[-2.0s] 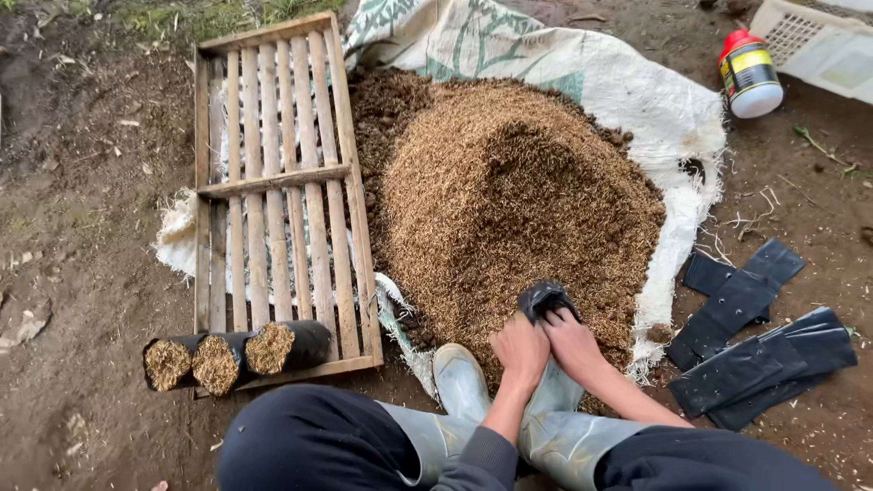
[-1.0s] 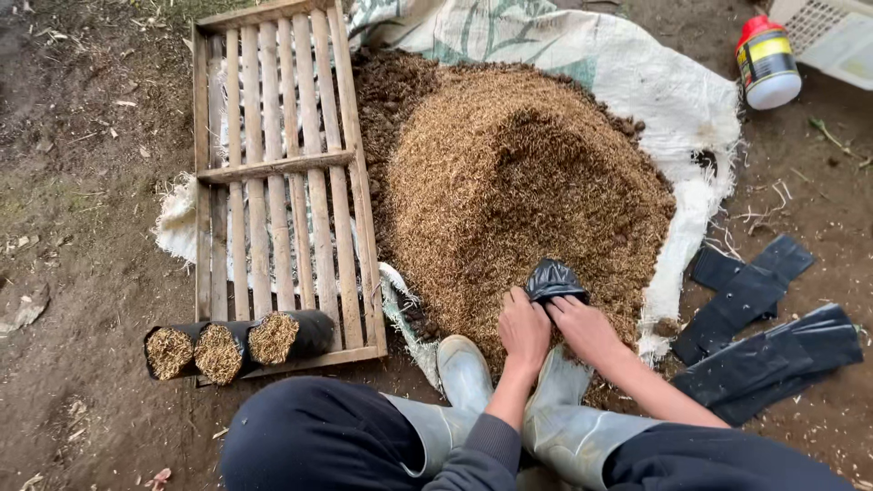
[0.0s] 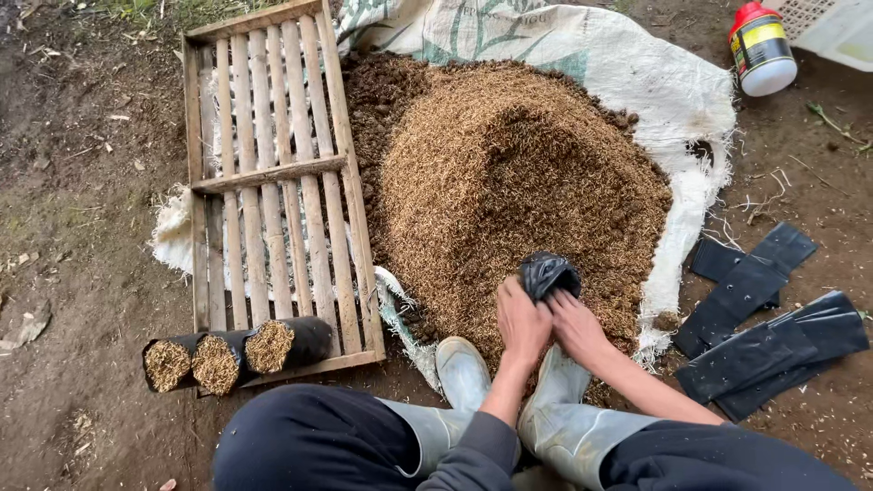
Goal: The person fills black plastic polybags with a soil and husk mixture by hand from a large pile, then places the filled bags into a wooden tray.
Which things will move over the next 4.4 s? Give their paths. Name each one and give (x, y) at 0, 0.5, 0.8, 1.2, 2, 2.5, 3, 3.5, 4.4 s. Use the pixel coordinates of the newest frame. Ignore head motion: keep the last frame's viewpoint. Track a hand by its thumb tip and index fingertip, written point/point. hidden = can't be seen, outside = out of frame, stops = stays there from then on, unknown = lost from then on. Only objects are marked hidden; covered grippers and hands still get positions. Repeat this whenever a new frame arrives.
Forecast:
black plastic polybag: (548, 277) (552, 280) (557, 281) (550, 280) (538, 280) (525, 291) (525, 289) (537, 284) (540, 287)
left hand: (536, 308)/(520, 284) (525, 290)/(528, 279) (535, 298)/(534, 275) (538, 294)/(532, 283) (516, 286)/(514, 295) (503, 285)/(511, 288) (501, 287)/(513, 298) (540, 277)/(524, 278) (522, 270)/(522, 270)
right hand: (555, 321)/(549, 308) (563, 317)/(550, 310) (554, 316)/(542, 301) (554, 313)/(539, 300) (561, 324)/(531, 300) (527, 153)/(525, 120) (537, 239)/(540, 219) (548, 286)/(554, 270) (556, 284)/(550, 274)

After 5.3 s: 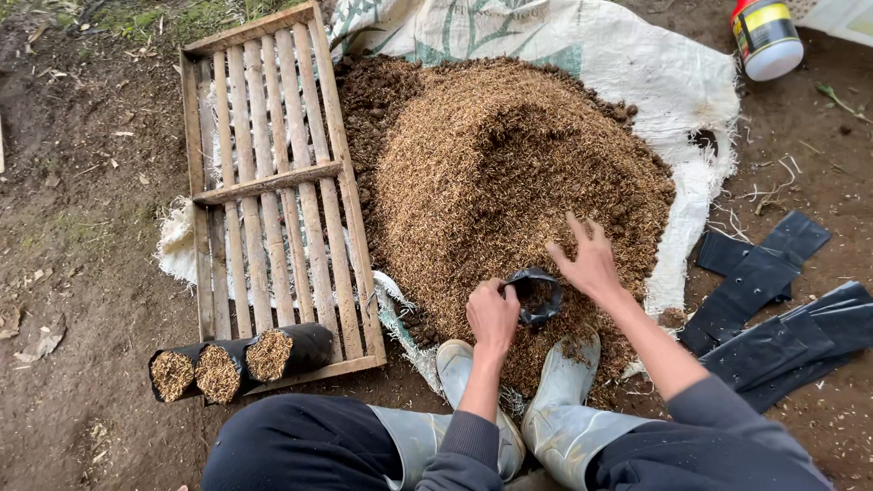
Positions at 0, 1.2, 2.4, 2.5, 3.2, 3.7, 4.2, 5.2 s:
black plastic polybag: (533, 296) (548, 292) (539, 290) (542, 289) (542, 279) (540, 286) (547, 284) (551, 284)
left hand: (510, 292)/(510, 294) (525, 284)/(525, 287) (530, 316)/(532, 331) (532, 317)/(539, 331) (528, 300)/(529, 310) (528, 316)/(535, 327) (525, 296)/(535, 295) (536, 294)/(526, 303)
right hand: (545, 241)/(567, 214) (571, 292)/(565, 285) (545, 317)/(549, 323) (546, 314)/(552, 322) (553, 311)/(542, 304) (555, 320)/(545, 314) (571, 314)/(552, 286) (563, 323)/(546, 306)

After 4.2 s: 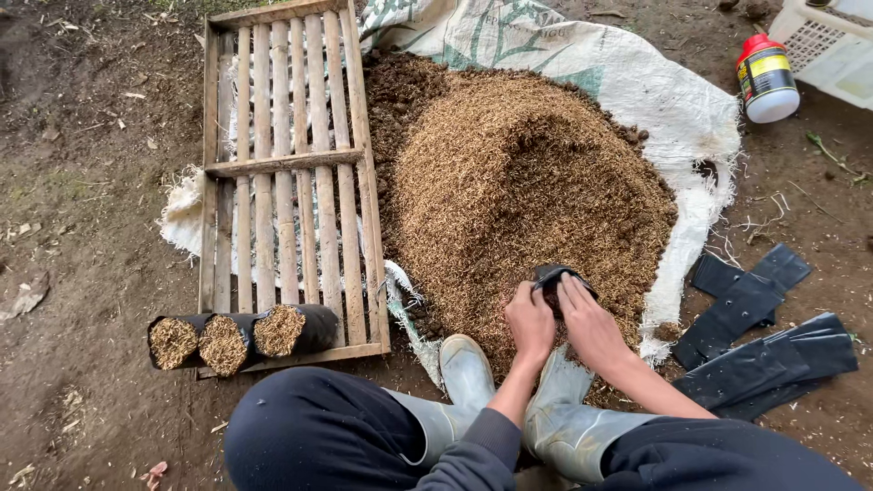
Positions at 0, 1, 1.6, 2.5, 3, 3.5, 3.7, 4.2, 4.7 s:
black plastic polybag: (558, 284) (559, 286) (544, 292) (544, 295) (542, 297) (555, 292) (553, 293) (557, 294) (547, 292)
left hand: (537, 293)/(547, 292) (546, 293)/(533, 301) (531, 282)/(532, 298) (525, 281)/(532, 295) (528, 284)/(534, 296) (528, 292)/(526, 281) (533, 287)/(531, 281) (536, 283)/(537, 275) (541, 297)/(522, 284)
right hand: (578, 315)/(562, 287) (567, 323)/(552, 307) (571, 297)/(558, 297) (597, 260)/(590, 265) (571, 275)/(567, 261) (582, 294)/(581, 286) (576, 294)/(576, 286) (583, 286)/(581, 281) (556, 307)/(557, 285)

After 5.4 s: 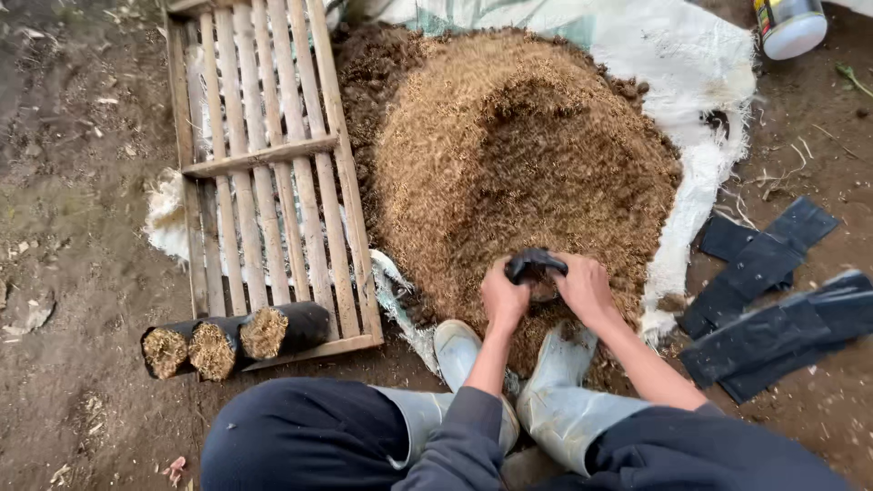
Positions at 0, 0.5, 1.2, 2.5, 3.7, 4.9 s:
left hand: (532, 278)/(511, 259) (527, 269)/(512, 259) (527, 261)/(523, 262) (526, 278)/(513, 256) (522, 279)/(519, 270) (526, 269)/(517, 261)
right hand: (549, 273)/(544, 262) (554, 306)/(563, 258) (597, 262)/(590, 266) (553, 284)/(561, 262) (562, 283)/(572, 252) (565, 282)/(572, 250)

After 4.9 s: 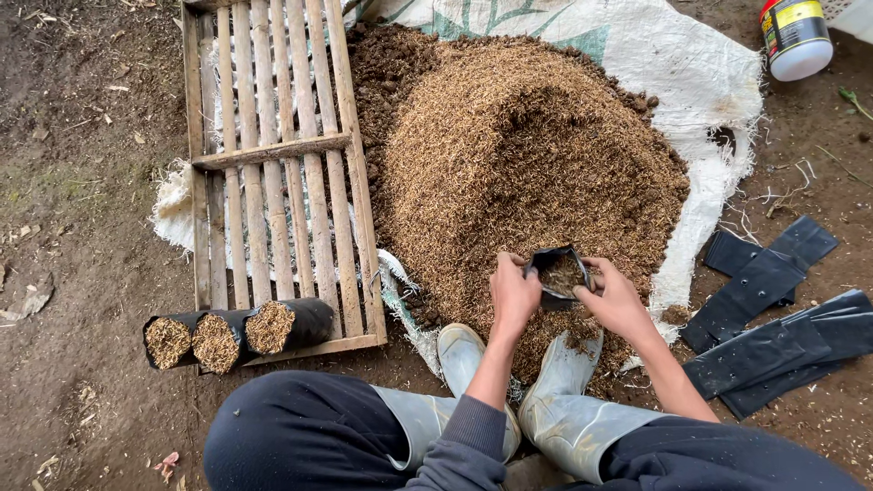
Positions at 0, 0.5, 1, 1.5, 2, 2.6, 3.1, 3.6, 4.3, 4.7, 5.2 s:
left hand: (534, 277)/(526, 268) (523, 292)/(525, 287) (534, 276)/(528, 288) (545, 269)/(534, 285) (546, 261)/(547, 282) (549, 262)/(549, 282) (538, 279)/(533, 282) (540, 266)/(537, 278) (541, 296)/(530, 304) (541, 293)/(533, 303) (543, 302)/(537, 316)
right hand: (573, 292)/(581, 261) (563, 293)/(567, 270) (590, 217)/(586, 204) (582, 257)/(583, 236) (620, 239)/(609, 239) (604, 256)/(583, 247) (597, 270)/(593, 265) (547, 293)/(539, 284) (557, 287)/(546, 283) (546, 297)/(544, 295) (572, 301)/(567, 303)

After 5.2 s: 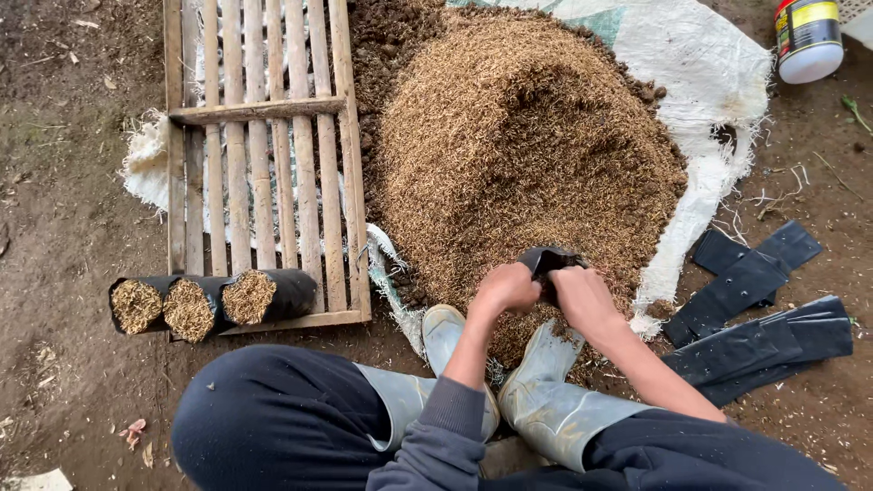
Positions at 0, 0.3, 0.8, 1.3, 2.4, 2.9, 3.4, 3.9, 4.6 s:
left hand: (536, 289)/(528, 303) (537, 262)/(526, 261) (535, 256)/(534, 253) (535, 253)/(531, 252) (535, 256)/(524, 245) (548, 269)/(532, 271) (546, 276)/(533, 277) (538, 258)/(537, 257) (540, 253)/(537, 261)
right hand: (563, 290)/(558, 292) (561, 283)/(551, 265) (570, 229)/(573, 208) (549, 258)/(554, 250) (555, 290)/(548, 287) (500, 199)/(475, 165) (553, 244)/(558, 224) (576, 251)/(578, 236) (571, 291)/(566, 282)

